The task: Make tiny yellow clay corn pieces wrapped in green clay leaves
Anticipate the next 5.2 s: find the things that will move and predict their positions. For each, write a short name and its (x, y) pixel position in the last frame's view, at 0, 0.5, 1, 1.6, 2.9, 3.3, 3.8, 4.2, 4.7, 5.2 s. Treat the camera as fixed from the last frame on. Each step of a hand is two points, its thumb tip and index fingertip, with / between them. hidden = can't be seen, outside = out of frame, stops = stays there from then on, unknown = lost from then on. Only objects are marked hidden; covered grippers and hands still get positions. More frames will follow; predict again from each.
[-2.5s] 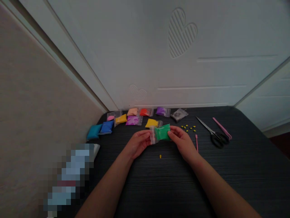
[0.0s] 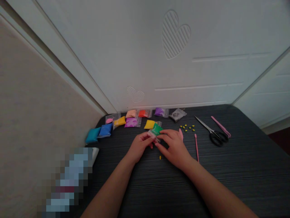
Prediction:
zip bag of green clay: (155, 131) (156, 131) (156, 131) (157, 130) (156, 136) (157, 136) (156, 136) (158, 136) stops
left hand: (154, 137)/(157, 139) (157, 138)/(158, 143) (157, 141)/(158, 144) (155, 139)/(155, 137) (156, 141)/(156, 131) (156, 141)/(158, 131) (156, 141)/(155, 129) (156, 141)/(158, 133) stops
right hand: (159, 144)/(157, 137) (161, 141)/(158, 140) (162, 141)/(160, 141) (165, 137)/(163, 137) (163, 138)/(161, 135) (163, 138)/(161, 138) (166, 139)/(159, 136) (163, 137)/(161, 134) stops

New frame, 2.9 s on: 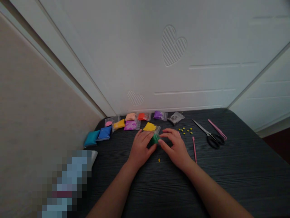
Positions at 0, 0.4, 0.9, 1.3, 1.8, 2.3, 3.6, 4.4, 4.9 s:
right hand: (162, 141)/(160, 137) (162, 141)/(160, 141) (165, 142)/(158, 139) (162, 140)/(160, 137) (162, 140)/(160, 137) (162, 140)/(160, 137) (163, 141)/(160, 139) (164, 139)/(161, 137) (168, 136)/(165, 134)

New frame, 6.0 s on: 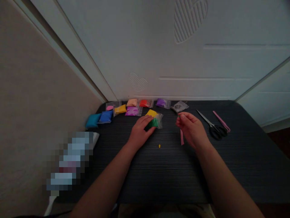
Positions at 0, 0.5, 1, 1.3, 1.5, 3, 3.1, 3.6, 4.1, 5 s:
zip bag of green clay: (155, 122) (153, 121) (153, 121) (153, 121) (153, 121) (151, 120) (150, 119) (143, 120) (146, 123) (152, 130)
small piece of green clay: (179, 114) (172, 116) (173, 120) (174, 122) (174, 123) hidden hidden hidden hidden hidden
left hand: (154, 127)/(154, 118) (153, 126)/(151, 116) (153, 126)/(151, 116) (153, 126)/(151, 116) (152, 126)/(151, 116) (152, 125)/(149, 116) (151, 123)/(148, 116) (140, 116)/(148, 116) (147, 119)/(150, 119) (153, 131)/(158, 130)
right hand: (180, 116)/(178, 115) (177, 118)/(173, 116) (176, 120)/(174, 119) (176, 119)/(174, 120) (176, 119)/(172, 117) (177, 118)/(176, 120) (175, 119)/(172, 120) (161, 135)/(162, 134) (162, 135)/(162, 131) (163, 130)/(161, 129)

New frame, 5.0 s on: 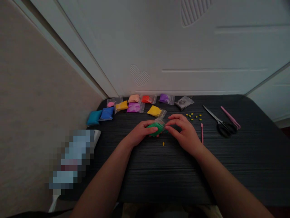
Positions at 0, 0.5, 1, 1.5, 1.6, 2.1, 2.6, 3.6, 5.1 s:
zip bag of green clay: (156, 127) (156, 124) (157, 121) (157, 123) (156, 125) (156, 127) (157, 127) (156, 126) (151, 116)
left hand: (157, 128)/(162, 127) (158, 127)/(160, 119) (160, 128)/(158, 118) (160, 130)/(159, 117) (158, 131)/(159, 118) (161, 131)/(160, 120) (159, 131)/(159, 121) (159, 130)/(158, 124) (154, 120)/(151, 116)
right hand: (168, 127)/(166, 126) (168, 129)/(166, 124) (167, 129)/(166, 128) (169, 127)/(165, 124) (167, 128)/(163, 121) (162, 133)/(156, 126) (160, 135)/(155, 128) (163, 133)/(160, 133) (180, 117)/(176, 116)

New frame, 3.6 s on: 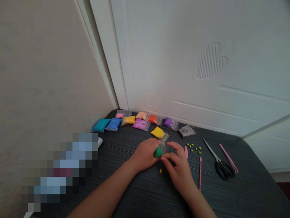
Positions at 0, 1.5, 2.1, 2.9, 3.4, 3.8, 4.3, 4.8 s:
zip bag of green clay: (159, 150) (157, 139) (159, 141) (165, 152) (165, 154) (165, 155) (165, 157) (164, 148)
left hand: (161, 155)/(161, 149) (159, 144)/(156, 139) (160, 145)/(158, 140) (164, 158)/(164, 148) (163, 160)/(164, 148) (165, 162)/(165, 151) (165, 163)/(165, 154) (163, 153)/(162, 145)
right hand: (165, 160)/(162, 159) (184, 148)/(180, 145) (178, 154)/(176, 154) (171, 158)/(172, 157) (172, 160)/(173, 154) (170, 160)/(172, 156) (169, 161)/(171, 156) (174, 156)/(170, 148)

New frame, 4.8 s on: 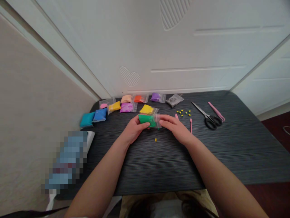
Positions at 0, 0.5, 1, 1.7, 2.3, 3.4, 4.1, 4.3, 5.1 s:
left hand: (150, 125)/(149, 118) (152, 127)/(152, 119) (150, 122)/(151, 117) (150, 122)/(150, 120) (150, 123)/(149, 121) (151, 124)/(152, 122) (146, 120)/(148, 119) (146, 119)/(147, 113) (148, 123)/(146, 114)
right hand: (159, 124)/(154, 118) (157, 126)/(157, 127) (161, 119)/(159, 118) (158, 122)/(158, 122) (158, 124)/(155, 122) (159, 123)/(156, 123) (158, 123)/(156, 122) (158, 121)/(157, 121) (158, 127)/(157, 129)

